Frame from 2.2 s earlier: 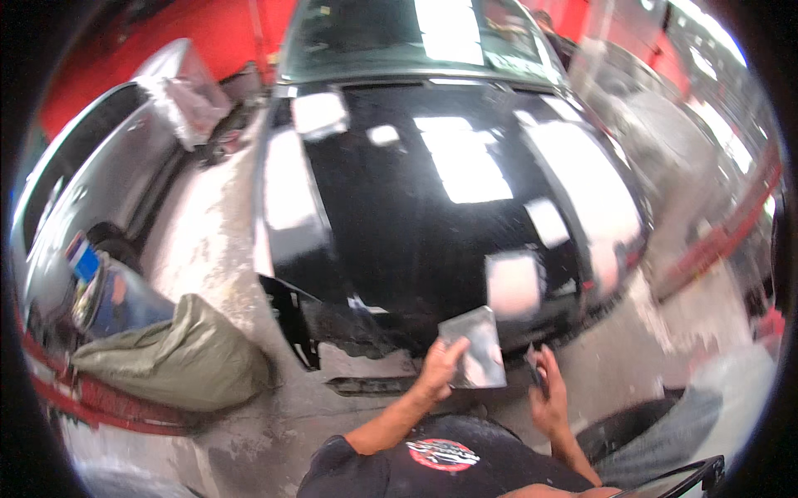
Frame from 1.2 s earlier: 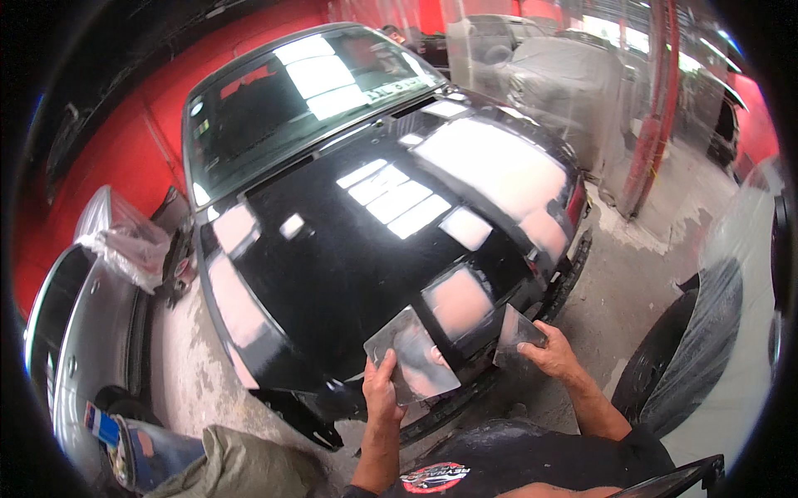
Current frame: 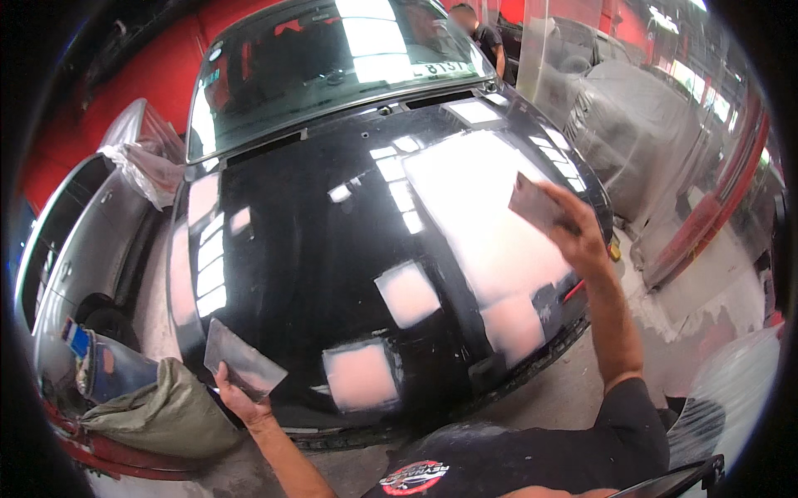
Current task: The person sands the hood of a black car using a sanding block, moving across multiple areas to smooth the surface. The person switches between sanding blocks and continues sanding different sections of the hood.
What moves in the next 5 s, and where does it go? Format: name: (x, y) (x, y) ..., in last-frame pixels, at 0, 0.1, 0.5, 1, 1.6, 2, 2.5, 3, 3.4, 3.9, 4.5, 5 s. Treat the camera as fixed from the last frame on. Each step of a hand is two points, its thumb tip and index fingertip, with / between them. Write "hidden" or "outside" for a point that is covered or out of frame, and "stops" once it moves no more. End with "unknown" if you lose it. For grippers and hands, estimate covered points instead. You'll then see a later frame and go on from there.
shiny metal putty spreader: (243, 361) (246, 358) (251, 374) (249, 375) (249, 375) (250, 378) (252, 375) (250, 377) (245, 371) (356, 345) (602, 307) (623, 246)
metal putty spreader with black grip: (539, 205) (508, 162) (417, 146) (412, 150) (414, 148) (416, 149) (412, 149) (415, 149) (422, 82) (490, 265) (651, 294) (671, 275)
left hand: (222, 365)/(226, 351) (224, 360)/(231, 348) (230, 373)/(239, 362) (222, 374)/(239, 366) (228, 371)/(243, 363) (221, 375)/(240, 369) (225, 370)/(243, 366) (221, 374)/(240, 366) (223, 368)/(236, 358) (322, 354)/(307, 319) (595, 307)/(581, 287) (618, 244)/(614, 237)
right hand: (548, 230)/(524, 191) (528, 180)/(494, 150) (436, 141)/(414, 137) (430, 145)/(409, 143) (428, 139)/(407, 137) (442, 156)/(418, 151) (425, 138)/(404, 135) (436, 155)/(413, 151) (452, 95)/(426, 85) (497, 302)/(481, 291) (646, 315)/(643, 302) (670, 282)/(670, 263)

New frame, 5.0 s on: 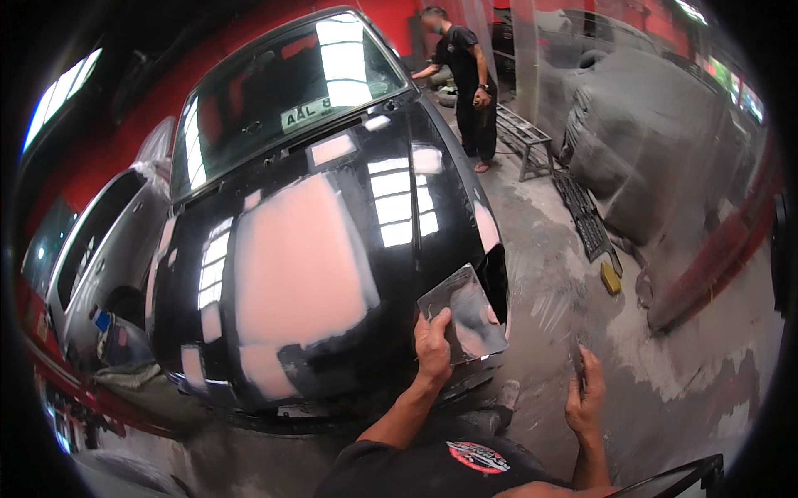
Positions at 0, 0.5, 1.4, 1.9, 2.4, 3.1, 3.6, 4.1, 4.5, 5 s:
shiny metal putty spreader: (461, 316) (512, 226) (494, 199) (429, 237) (433, 243) stops
metal putty spreader with black grip: (579, 367) (634, 289) (515, 175) (465, 149) (444, 154) (450, 157) (427, 164) (428, 160) (434, 166) (430, 160)
left hand: (443, 313)/(447, 300) (497, 223)/(498, 215) (486, 201)/(478, 195) (436, 251)/(421, 248) (436, 256)/(408, 260) (438, 257)/(410, 261) (443, 263)/(416, 265) (443, 262)/(420, 256) (439, 253)/(413, 254) (439, 255)/(411, 259)
right hand: (577, 378)/(580, 349) (636, 298)/(632, 274) (534, 194)/(515, 184) (483, 158)/(458, 155) (454, 165)/(434, 168) (464, 162)/(440, 170) (449, 166)/(422, 171) (453, 158)/(423, 165) (459, 166)/(430, 175) (457, 159)/(424, 165)

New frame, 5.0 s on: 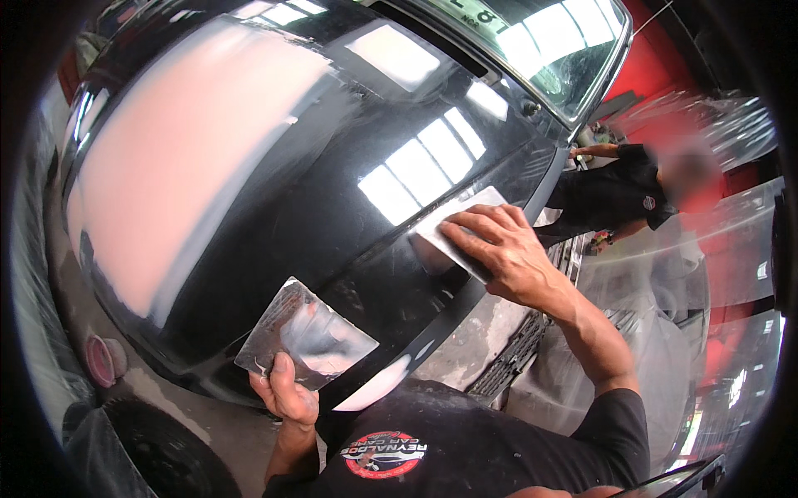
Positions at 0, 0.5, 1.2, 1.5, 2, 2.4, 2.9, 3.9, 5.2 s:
shiny metal putty spreader: (305, 336) (303, 339) (301, 339) (303, 337) (302, 339) (303, 338) (304, 335) (298, 326) (511, 403)
metal putty spreader with black grip: (463, 232) (482, 266) (454, 232) (487, 269) (463, 222) (500, 267) (454, 229) (502, 339) (541, 390)
left hand: (280, 363)/(260, 314) (277, 366)/(260, 313) (274, 365)/(258, 315) (278, 364)/(260, 314) (276, 366)/(257, 316) (278, 361)/(260, 319) (280, 361)/(260, 318) (263, 341)/(253, 308) (510, 403)/(509, 377)
right hand: (486, 273)/(444, 229) (478, 292)/(448, 271) (469, 277)/(433, 236) (503, 300)/(463, 266) (477, 260)/(444, 224) (507, 300)/(476, 262) (464, 264)/(427, 230) (508, 357)/(504, 328) (527, 411)/(546, 394)

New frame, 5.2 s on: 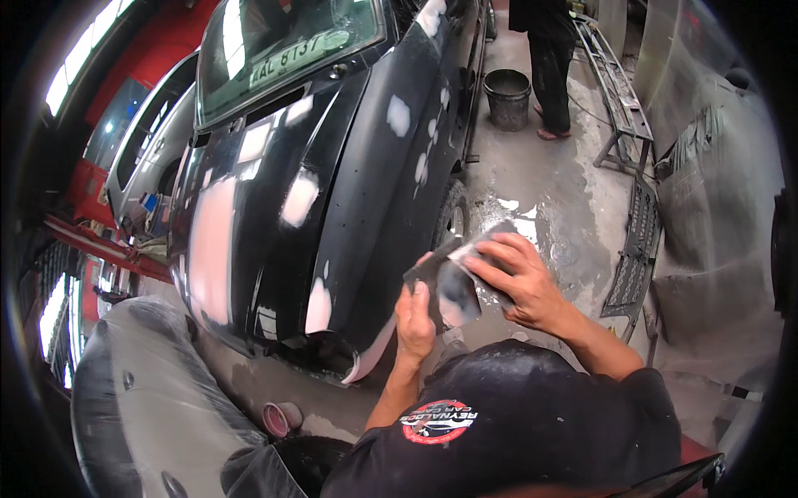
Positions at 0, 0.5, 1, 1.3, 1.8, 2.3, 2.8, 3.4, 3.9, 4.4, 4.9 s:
shiny metal putty spreader: (443, 286) (406, 313) (444, 339) (466, 333) (478, 313) (464, 319) (475, 293) (409, 275) (463, 300) (451, 289) (450, 333)
metal putty spreader with black grip: (486, 259) (482, 330) (492, 310) (523, 264) (556, 278) (512, 276) (520, 320) (473, 309) (487, 285) (470, 363) (474, 327)
left hand: (417, 284)/(427, 260) (397, 322)/(373, 306) (423, 333)/(420, 315) (450, 323)/(455, 301) (457, 307)/(457, 283) (450, 317)/(433, 303) (473, 288)/(434, 263) (394, 310)/(364, 286) (467, 328)/(448, 287) (458, 317)/(466, 290) (463, 310)/(480, 303)
right hand: (504, 293)/(475, 260) (519, 336)/(476, 337) (498, 318)/(472, 316) (518, 251)/(506, 234) (550, 274)/(549, 249) (530, 276)/(512, 268) (516, 318)/(499, 288) (500, 349)/(474, 330) (503, 301)/(490, 286) (501, 363)/(478, 367) (503, 325)/(477, 328)

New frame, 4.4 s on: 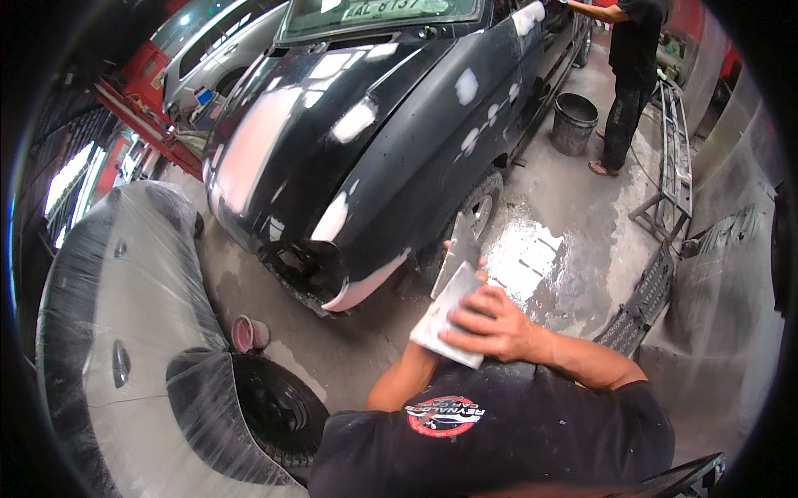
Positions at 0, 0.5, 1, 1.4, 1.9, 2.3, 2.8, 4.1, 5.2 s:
shiny metal putty spreader: (458, 249) (440, 291) (500, 237) (495, 256) (496, 258) (416, 252) (471, 279) (588, 247) (519, 239)
metal putty spreader with black grip: (450, 315) (466, 286) (510, 235) (523, 301) (540, 267) (635, 277) (566, 303) (576, 287) (528, 266)
left hand: (454, 275)/(470, 257) (460, 274)/(479, 274) (488, 267)/(498, 286) (487, 235)/(492, 245) (491, 238)/(481, 222) (389, 247)/(388, 244) (454, 290)/(454, 283) (616, 399)/(602, 441) (506, 258)/(496, 239)
right hand: (478, 329)/(456, 321) (493, 298)/(468, 286) (515, 216)/(522, 212) (527, 281)/(536, 249) (547, 266)/(554, 247) (614, 278)/(612, 258) (572, 300)/(577, 283) (592, 278)/(594, 286) (537, 268)/(533, 279)

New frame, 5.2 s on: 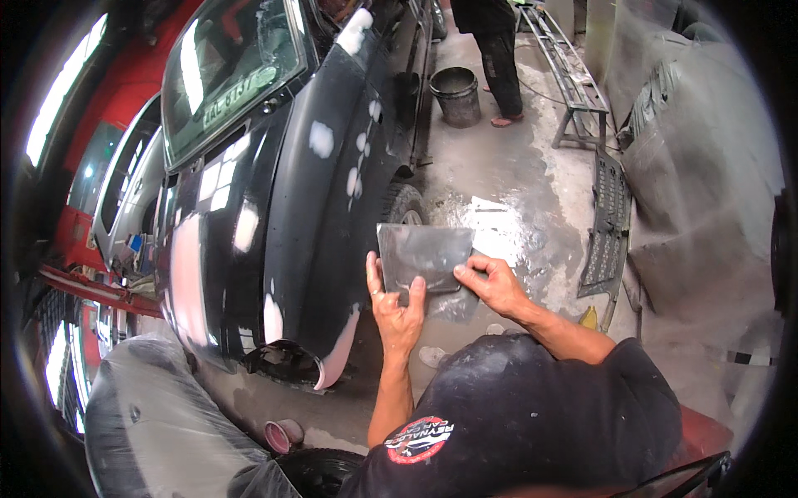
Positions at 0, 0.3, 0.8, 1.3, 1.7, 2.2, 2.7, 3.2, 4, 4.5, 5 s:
shiny metal putty spreader: (424, 258) (389, 288) (373, 254) (424, 265) (405, 282) (404, 274) (419, 262) (425, 293) (409, 262) (444, 291) (441, 230)
metal putty spreader with black grip: (446, 276) (475, 248) (404, 309) (425, 239) (435, 280) (483, 282) (426, 289) (426, 270) (446, 242) (444, 291) (441, 230)
left hand: (418, 284)/(405, 269) (379, 296)/(374, 281) (348, 264)/(359, 228) (421, 271)/(426, 265) (394, 284)/(394, 266) (394, 270)/(401, 267) (400, 272)/(420, 254) (403, 274)/(429, 254) (395, 263)/(401, 251) (382, 253)/(409, 227) (441, 259)/(447, 256)
right hand: (454, 274)/(459, 284) (473, 262)/(483, 209) (413, 332)/(392, 289) (419, 241)/(415, 213) (434, 264)/(422, 263) (472, 270)/(470, 258) (444, 313)/(413, 288) (423, 289)/(412, 258) (446, 235)/(434, 227) (436, 288)/(423, 264) (447, 232)/(444, 226)

